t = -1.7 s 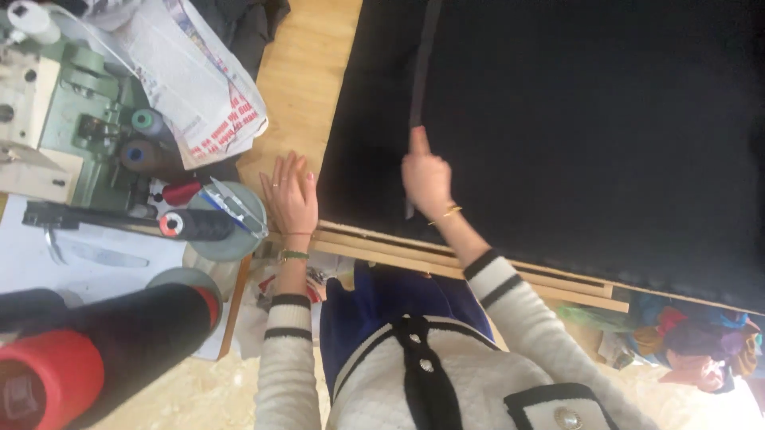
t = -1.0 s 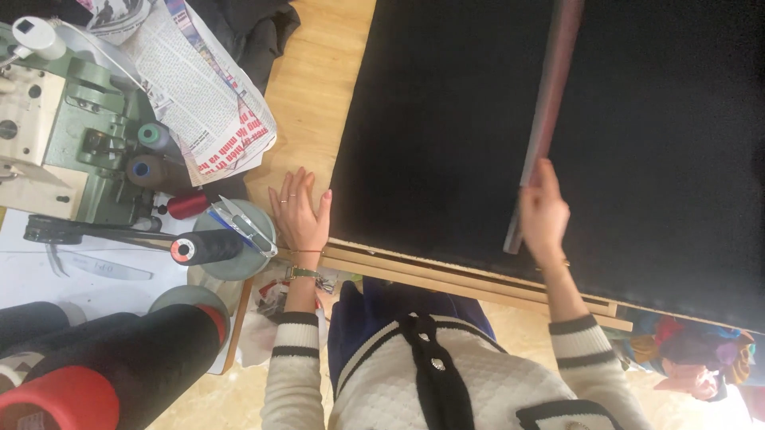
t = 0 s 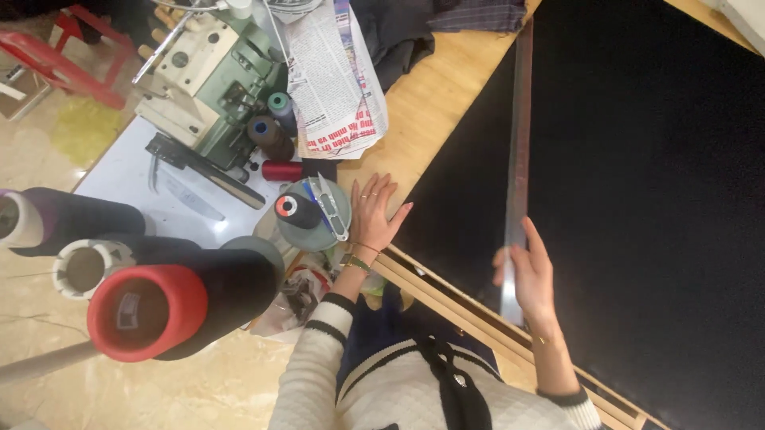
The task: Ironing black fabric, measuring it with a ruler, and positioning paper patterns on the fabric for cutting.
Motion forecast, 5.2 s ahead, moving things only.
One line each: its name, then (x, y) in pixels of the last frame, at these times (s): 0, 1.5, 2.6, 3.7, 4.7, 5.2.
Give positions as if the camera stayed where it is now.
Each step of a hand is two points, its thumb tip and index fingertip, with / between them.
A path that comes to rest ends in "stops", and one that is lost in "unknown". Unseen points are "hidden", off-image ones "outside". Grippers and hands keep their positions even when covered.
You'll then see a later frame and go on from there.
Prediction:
long clear ruler with red markings: (520, 161) (578, 175) (560, 101) (491, 145) (642, 225) (583, 201)
left hand: (414, 202)/(397, 183) (412, 202)/(399, 187) (413, 201)/(399, 187) (415, 202)/(403, 182) (393, 219)/(404, 205) (419, 277)/(423, 256)
right hand: (517, 248)/(527, 219) (622, 284)/(617, 247) (574, 160)/(579, 133) (458, 226)/(473, 196) (628, 328)/(622, 324) (606, 312)/(604, 304)

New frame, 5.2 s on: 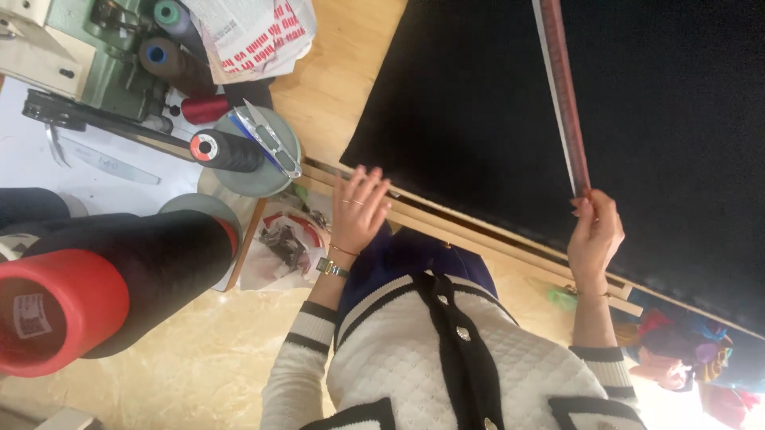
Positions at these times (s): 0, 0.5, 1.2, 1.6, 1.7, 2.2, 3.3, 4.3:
long clear ruler with red markings: (559, 78) (501, 128) outside outside outside outside (458, 67) (380, 23)
left hand: (390, 203)/(390, 179) (424, 174)/(413, 141) (464, 129)/(444, 91) (489, 122)/(473, 81) (509, 121)/(497, 80) (481, 113)/(459, 77) (394, 197)/(416, 189) (435, 215)/(423, 175)
right hand: (590, 199)/(588, 191) (583, 219)/(578, 209) (718, 80)/(713, 66) (716, 78)/(715, 64) (720, 109)/(718, 97) outside (432, 188)/(432, 167) (497, 241)/(497, 220)

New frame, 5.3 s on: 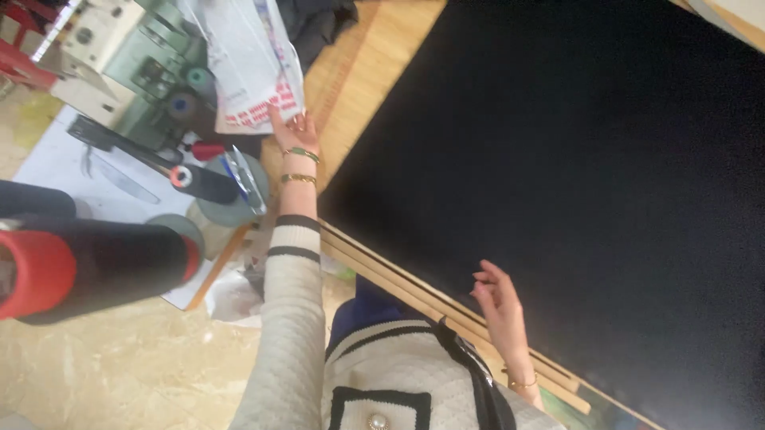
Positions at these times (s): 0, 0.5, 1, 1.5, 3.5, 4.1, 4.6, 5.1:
stack of newspaper pattern pieces: (253, 62) (264, 58) (428, 201) (515, 232) (536, 226) (523, 234) (509, 230) (504, 74)
long pink newspaper pattern piece: hidden hidden hidden hidden hidden (427, 141) (436, 133) (656, 274)
small newspaper pattern piece with blue headline: hidden hidden (399, 56) (474, 85) outside hidden hidden hidden
left hand: (267, 106)/(284, 105) (291, 117)/(285, 119) (352, 256)/(345, 239) (384, 228)/(385, 221) (357, 9)/outside (426, 163)/(416, 129) (443, 155)/(433, 143) (454, 75)/(437, 63)
right hand: (479, 288)/(481, 265) (453, 266)/(452, 245) (504, 200)/(473, 194) (628, 239)/(627, 229) (566, 250)/(596, 229) (491, 232)/(507, 189) (518, 219)/(514, 204) (725, 303)/(721, 286)

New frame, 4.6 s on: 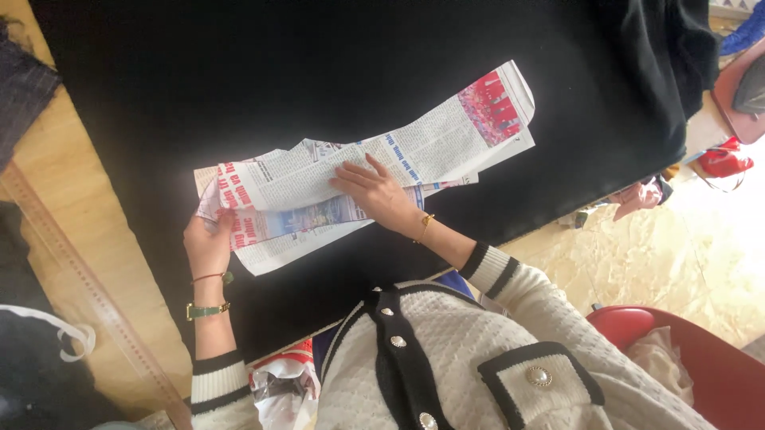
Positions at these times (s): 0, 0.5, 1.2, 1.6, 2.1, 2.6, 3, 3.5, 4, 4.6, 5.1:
stack of newspaper pattern pieces: (365, 179) (207, 67) (205, 80) stops
long pink newspaper pattern piece: (209, 203) (472, 126) (495, 133) (494, 138) (420, 177) (355, 211) (409, 192) (437, 185) stops
steam iron with blue hose: (752, 87) (752, 87) (752, 87) (752, 87) (752, 87) (752, 87) (752, 87) (752, 87) outside outside (551, 131)
left hand: (238, 210)/(222, 206) (153, 146)/(129, 148) (366, 133)/(335, 106) (368, 129)/(347, 116) (273, 206)/(249, 196) (226, 277)/(199, 276) (282, 257)/(263, 250) (349, 218)/(324, 214) (549, 192)/(530, 155) (526, 209)/(501, 178) (499, 229)/(474, 199)
right hand: (348, 190)/(331, 184) (528, 107)/(516, 92) (551, 152)/(554, 140) (563, 156)/(572, 145) (569, 158)/(591, 155) (413, 173)/(408, 144) (491, 141)/(494, 114) (677, 118)/(709, 88) outside outside (550, 142)/(534, 126)

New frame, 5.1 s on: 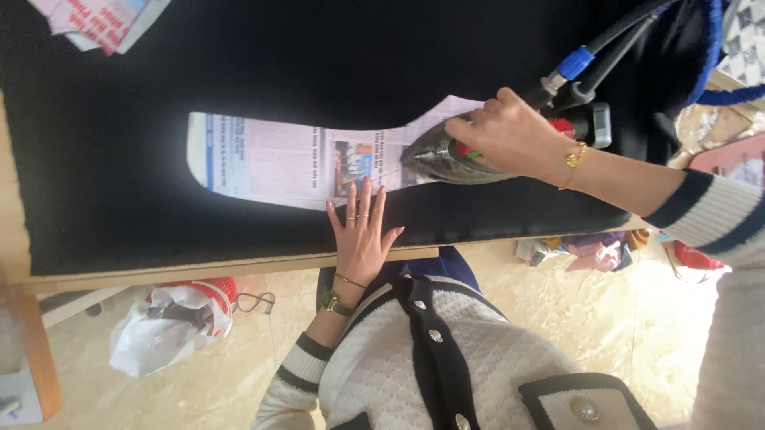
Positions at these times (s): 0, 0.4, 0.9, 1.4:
steam iron with blue hose: (496, 146) (472, 146) (413, 167) (334, 199)
left hand: (402, 227)/(385, 187) (364, 238)/(342, 203) (350, 243)/(325, 212) (318, 242)/(281, 222)
right hand: (482, 155)/(465, 129) (448, 165)/(456, 130) (387, 190)/(392, 160) (312, 214)/(311, 180)

